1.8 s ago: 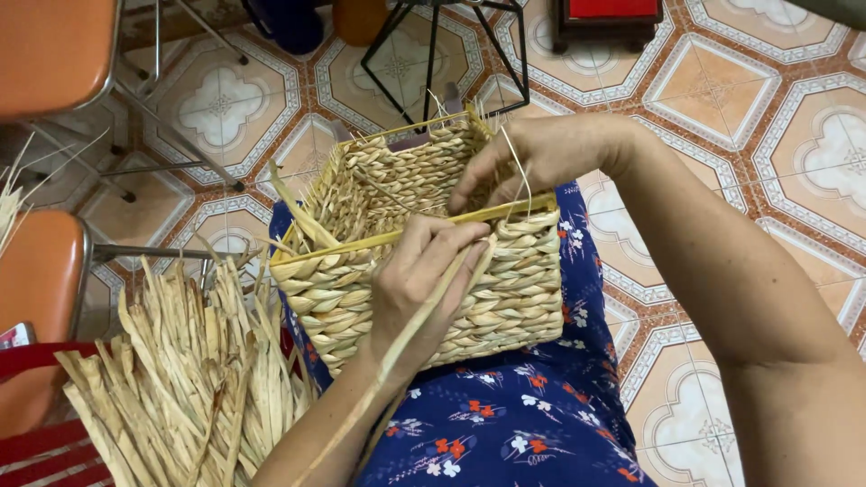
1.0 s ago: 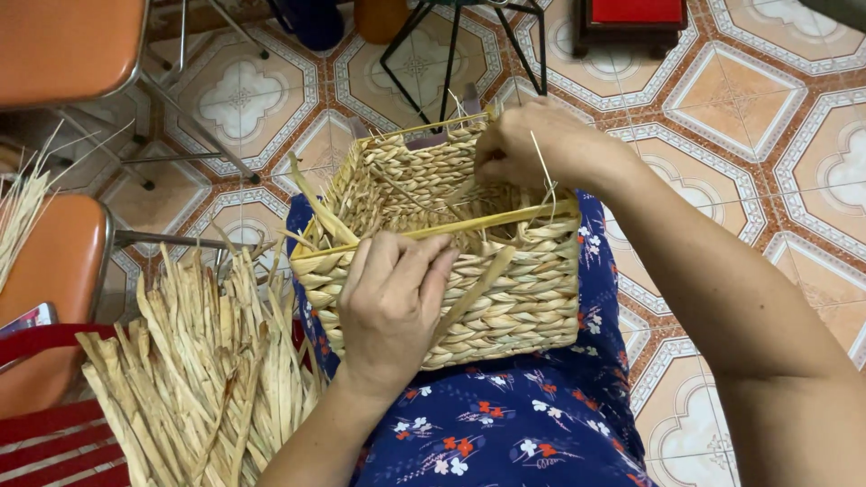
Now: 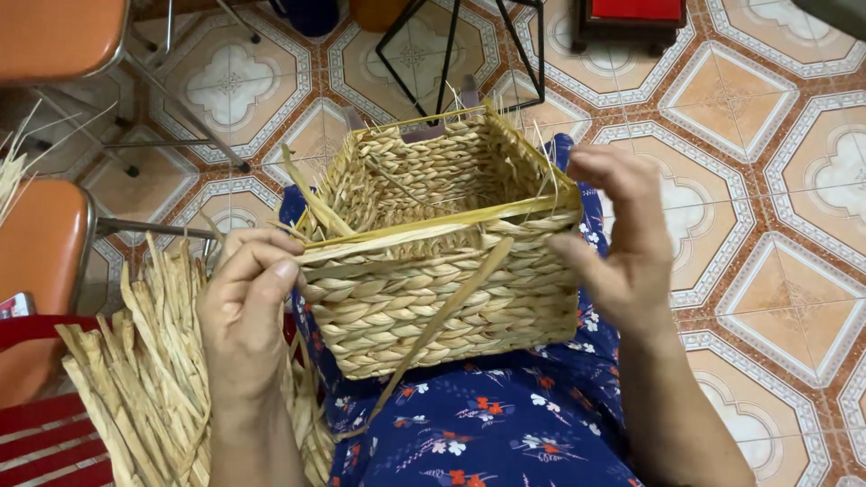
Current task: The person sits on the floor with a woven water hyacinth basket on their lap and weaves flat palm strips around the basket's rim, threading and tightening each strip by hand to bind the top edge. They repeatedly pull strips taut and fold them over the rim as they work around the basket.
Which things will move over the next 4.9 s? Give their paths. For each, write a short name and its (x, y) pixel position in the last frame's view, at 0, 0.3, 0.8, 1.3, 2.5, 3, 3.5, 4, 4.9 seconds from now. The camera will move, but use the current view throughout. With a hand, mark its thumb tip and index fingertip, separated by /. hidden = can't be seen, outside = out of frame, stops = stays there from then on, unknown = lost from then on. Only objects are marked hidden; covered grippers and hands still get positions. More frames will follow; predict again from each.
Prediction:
long thin palm strip: (386, 243) (360, 256) (680, 196) (678, 208) (513, 357) (540, 362) (553, 360) (543, 361) (573, 355)
shorter tan palm strip: (436, 325) (436, 325) (490, 270) hidden (296, 323) (495, 187) (521, 123) (497, 172) (493, 188)
left hand: (287, 265)/(297, 275) (266, 280)/(278, 301) (514, 289)/(483, 242) (459, 252)/(469, 237) (467, 277)/(471, 231) (489, 275)/(508, 219) (491, 259)/(507, 224) (502, 260)/(510, 234) (514, 244)/(514, 227)
right hand: (556, 221)/(588, 159) (508, 220)/(545, 147) (617, 203)/(601, 202) (631, 209)/(616, 203) (478, 246)/(457, 240) (504, 182)/(501, 163) (521, 82)/(518, 91) (511, 208)/(499, 200) (517, 207)/(507, 214)

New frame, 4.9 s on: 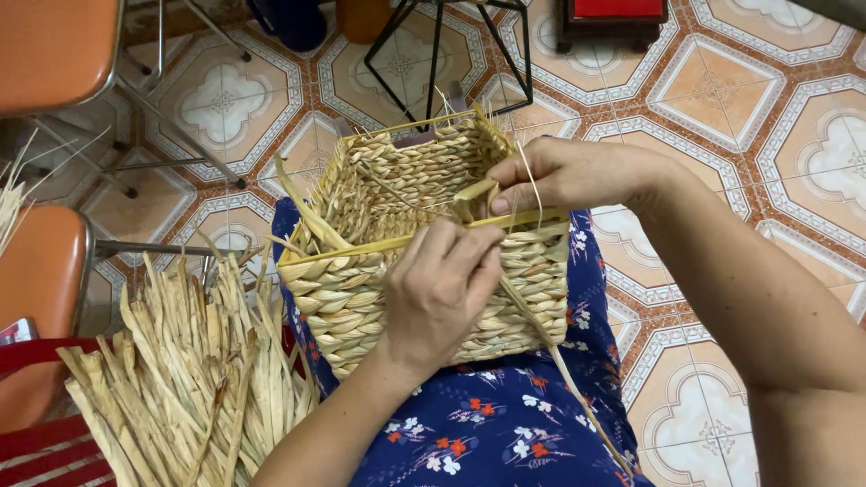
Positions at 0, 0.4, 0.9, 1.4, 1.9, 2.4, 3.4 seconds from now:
woven water hyacinth basket: (426, 250) (428, 248) (425, 249) (419, 246) (419, 251) (416, 253) (416, 265)
long thin palm strip: (558, 358) (575, 358) (556, 359) (557, 352) (656, 257) (663, 168) (558, 231)
shorter tan palm strip: (474, 193) (476, 179) (623, 196) (545, 246) (552, 259) (529, 206) (529, 265)
left hand: (495, 249)/(493, 233) (470, 248)/(468, 236) (456, 241)/(455, 214) (482, 278)/(506, 227) (487, 235)/(491, 214) (482, 210)/(491, 198) (488, 228)/(491, 221)
right hand: (498, 211)/(490, 218) (490, 251)/(482, 216) (602, 210)/(595, 205) (640, 275)/(592, 270) (587, 211)/(561, 218) (521, 222)/(525, 194) (591, 233)/(590, 219)

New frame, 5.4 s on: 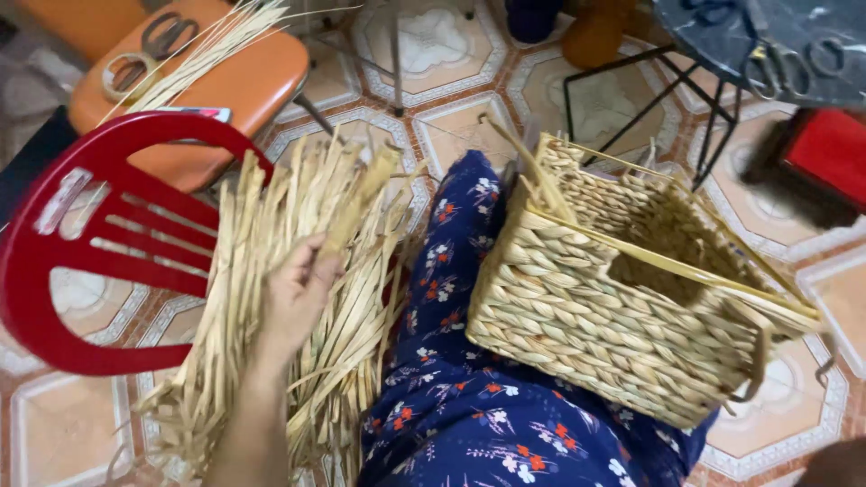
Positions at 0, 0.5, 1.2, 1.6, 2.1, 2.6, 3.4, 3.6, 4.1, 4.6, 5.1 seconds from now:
wide flat palm strip: (355, 210) (651, 395) (651, 439) (673, 384) (690, 380) (665, 403) (611, 352) (607, 341) (701, 383) (775, 436) (836, 397)
left hand: (330, 257)/(334, 238) (604, 418)/(617, 436) (655, 450)/(640, 431) (597, 398)/(610, 375) (590, 408)/(605, 415) (684, 427)/(652, 399) (485, 290)/(500, 281) (458, 280)/(472, 266) (518, 339)/(529, 326) (631, 402)/(659, 357) (808, 409)/(827, 377)

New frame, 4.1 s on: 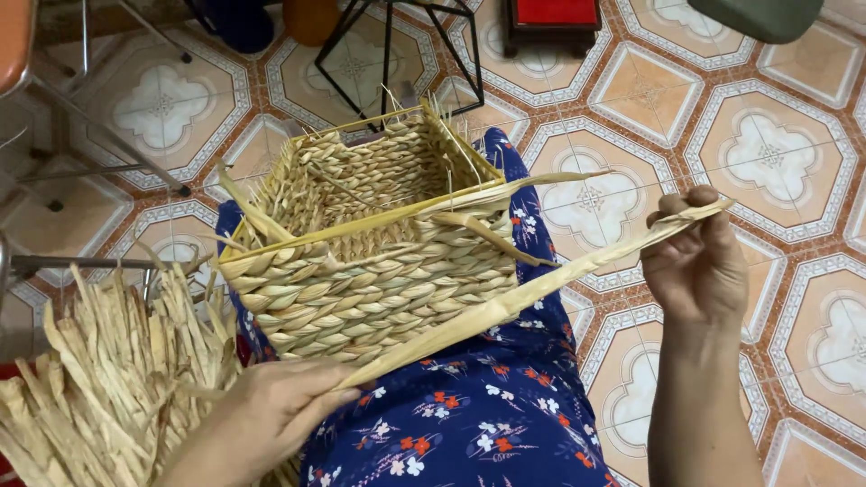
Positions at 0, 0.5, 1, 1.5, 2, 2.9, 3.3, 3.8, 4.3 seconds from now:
woven water hyacinth basket: (368, 243) (368, 243) (368, 243) (368, 243) (359, 256) (367, 248) (370, 243) (389, 243) (389, 240)
long thin palm strip: (521, 184) (521, 184) (521, 184) (521, 184) (514, 188) (527, 191) (533, 192) (618, 183) (635, 234)
shorter tan palm strip: (494, 238) (494, 238) (494, 238) (494, 238) (494, 238) (480, 243) (475, 245) (509, 261) (546, 279)
wide flat palm strip: (501, 308) (560, 316) (554, 268) hidden hidden (609, 222) (569, 215) (578, 170) (572, 173)
left hand: (344, 397)/(353, 372) (439, 390)/(438, 331) (536, 300)/(528, 266) (424, 274)/(427, 252) (452, 223)/(447, 197) (453, 252)/(449, 238) (451, 211)/(440, 193) (473, 227)/(471, 213) (493, 213)/(487, 207)
right hand: (714, 219)/(699, 218) (754, 220)/(740, 217) (597, 258)/(566, 224) unknown

